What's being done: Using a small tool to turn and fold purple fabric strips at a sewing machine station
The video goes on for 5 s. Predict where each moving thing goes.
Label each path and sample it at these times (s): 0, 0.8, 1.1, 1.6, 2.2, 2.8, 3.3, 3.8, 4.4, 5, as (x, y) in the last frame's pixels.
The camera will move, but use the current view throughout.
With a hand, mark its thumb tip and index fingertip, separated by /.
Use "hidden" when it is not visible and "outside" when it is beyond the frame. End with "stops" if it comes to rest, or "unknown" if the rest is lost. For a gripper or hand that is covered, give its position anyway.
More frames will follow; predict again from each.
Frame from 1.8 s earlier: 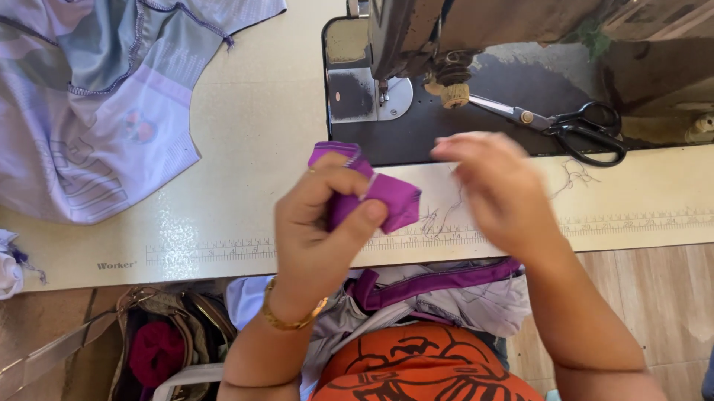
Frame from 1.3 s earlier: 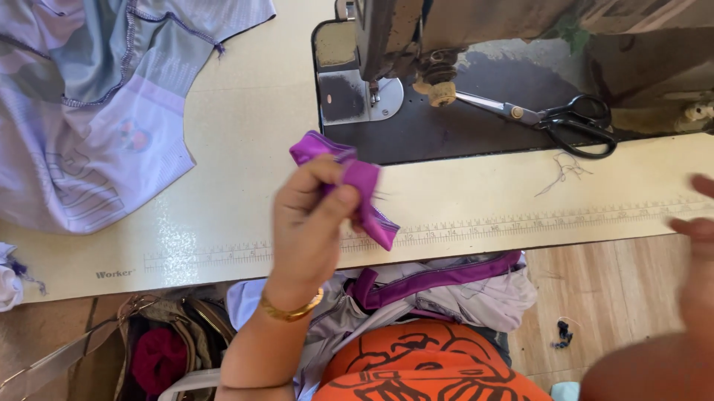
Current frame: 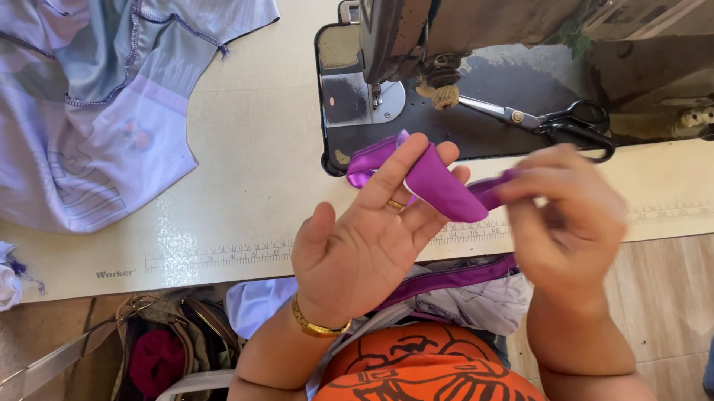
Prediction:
purple fabric strip: (430, 184) (474, 208) (407, 172) (333, 219) (443, 222) (413, 225) (454, 210) (447, 216) (423, 232) (430, 224)
left hand: (327, 204)/(421, 142) (451, 182)/(454, 166) (153, 97)/(156, 95) (14, 206)/(24, 217) (448, 219)/(445, 221) (461, 216)/(447, 186) (445, 217)/(442, 205) (443, 213)/(443, 206) (451, 222)/(446, 214) (433, 212)/(438, 209)
right hand: (522, 185)/(515, 193) (554, 187)/(539, 166) (685, 131)/(665, 115) (626, 138)/(645, 105) (491, 199)/(493, 172) (474, 213)/(488, 180) (504, 197)/(480, 181) (466, 212)/(470, 198) (459, 210)/(467, 209) (471, 209)/(464, 199)

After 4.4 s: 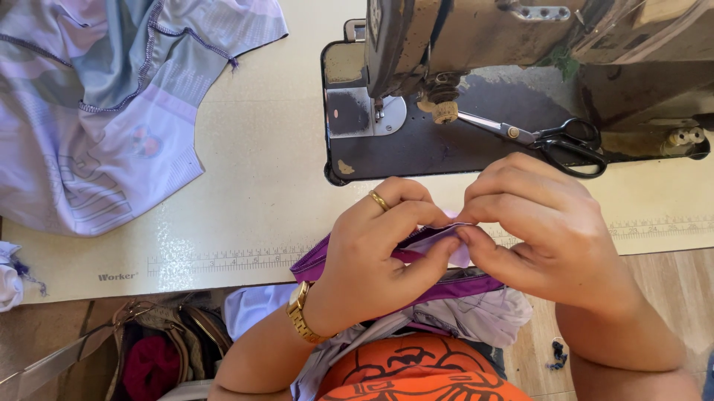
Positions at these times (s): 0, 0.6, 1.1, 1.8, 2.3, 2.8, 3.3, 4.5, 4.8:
purple fabric strip: (422, 239) (429, 231) (417, 235) (420, 233) (416, 241) (410, 252) (417, 246) (426, 247) (429, 249)
left hand: (449, 230)/(444, 222) (432, 220)/(437, 218) (430, 227)/(431, 227) (431, 236)/(423, 231) (405, 228)/(415, 220) (400, 230)/(413, 230) (409, 217)/(415, 217) (425, 227)/(413, 229) (425, 232)/(418, 234)
right hand: (457, 219)/(464, 218) (468, 219)/(461, 208) (453, 247)/(457, 233) (452, 239)/(460, 235) (457, 250)/(463, 235) (459, 243)/(452, 233) (453, 260)/(451, 239) (447, 245)/(455, 246) (450, 242)/(459, 239)

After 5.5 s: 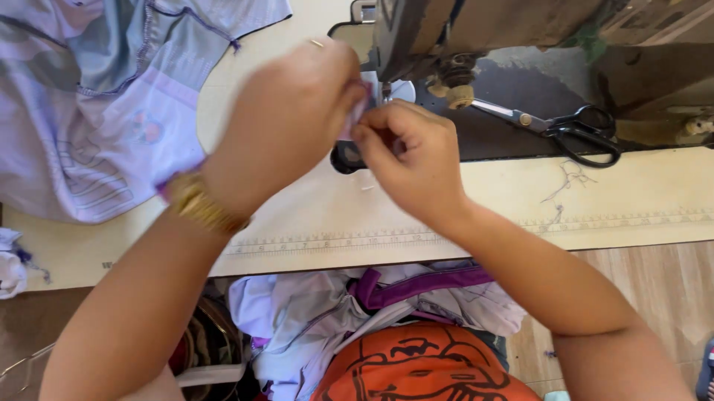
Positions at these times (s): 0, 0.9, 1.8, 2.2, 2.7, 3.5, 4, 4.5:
purple fabric strip: (353, 120) (266, 127) (269, 126) (271, 133) (262, 130) (259, 117) stops
left hand: (355, 91)/(345, 91) (389, 116)/(378, 115) (386, 111)/(372, 111) (383, 116)/(371, 120) (373, 112)/(366, 118) (367, 96)/(361, 111) (371, 119)/(373, 123) (369, 114)/(364, 122)
right hand: (365, 131)/(368, 141) (395, 156)/(397, 139) (394, 162)/(398, 147) (395, 161)/(399, 146) (397, 159)/(395, 141) (397, 148)/(391, 124) (396, 138)/(388, 120) (382, 125)/(385, 122)

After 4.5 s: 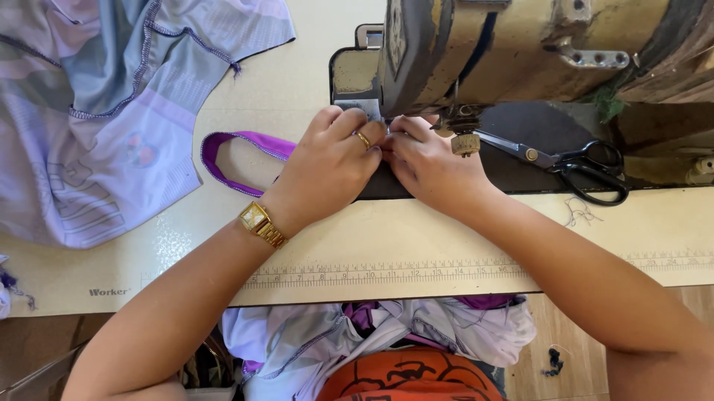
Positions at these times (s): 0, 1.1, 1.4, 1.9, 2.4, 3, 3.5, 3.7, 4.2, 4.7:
purple fabric strip: (262, 144) (278, 131) (280, 129) (283, 126) (276, 122) (288, 139) (347, 194) (352, 194) (352, 172) (357, 170)
left hand: (378, 147)/(373, 154) (393, 146)/(390, 135) (388, 140)/(389, 128) (376, 145)/(381, 148) (381, 134)/(368, 122) (376, 158)/(369, 159) (378, 170)/(392, 135) (396, 165)/(402, 161) (397, 171)/(393, 170) (396, 167)/(395, 167)
right hand: (391, 154)/(394, 151) (402, 141)/(405, 144) (405, 131)/(408, 128) (400, 161)/(399, 164) (402, 165)/(400, 167) (410, 168)/(402, 171) (419, 163)/(413, 178) (421, 162)/(413, 178) (399, 194)/(402, 144) (404, 194)/(421, 191)

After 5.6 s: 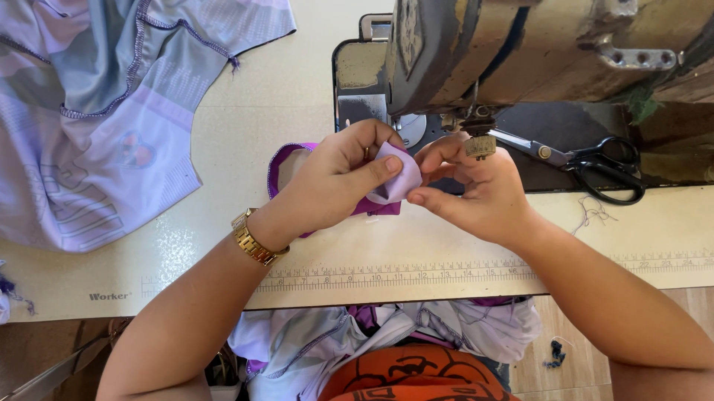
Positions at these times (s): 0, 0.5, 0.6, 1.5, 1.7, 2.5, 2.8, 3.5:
purple fabric strip: (374, 195) (375, 197) (375, 195) (371, 192) (377, 190) (387, 187) (387, 185) (299, 154)
left hand: (395, 160)/(407, 151) (403, 175)/(409, 164) (399, 170)/(403, 160) (398, 157)/(398, 150) (395, 143)/(400, 143) (402, 151)/(409, 149) (398, 149)/(405, 147) (391, 150)/(397, 147)
right hand: (412, 196)/(430, 173) (418, 198)/(439, 192) (418, 200)/(439, 193) (407, 194)/(414, 182) (411, 183)/(419, 176) (418, 186)/(419, 183) (417, 183)/(425, 180) (418, 175)/(416, 173)

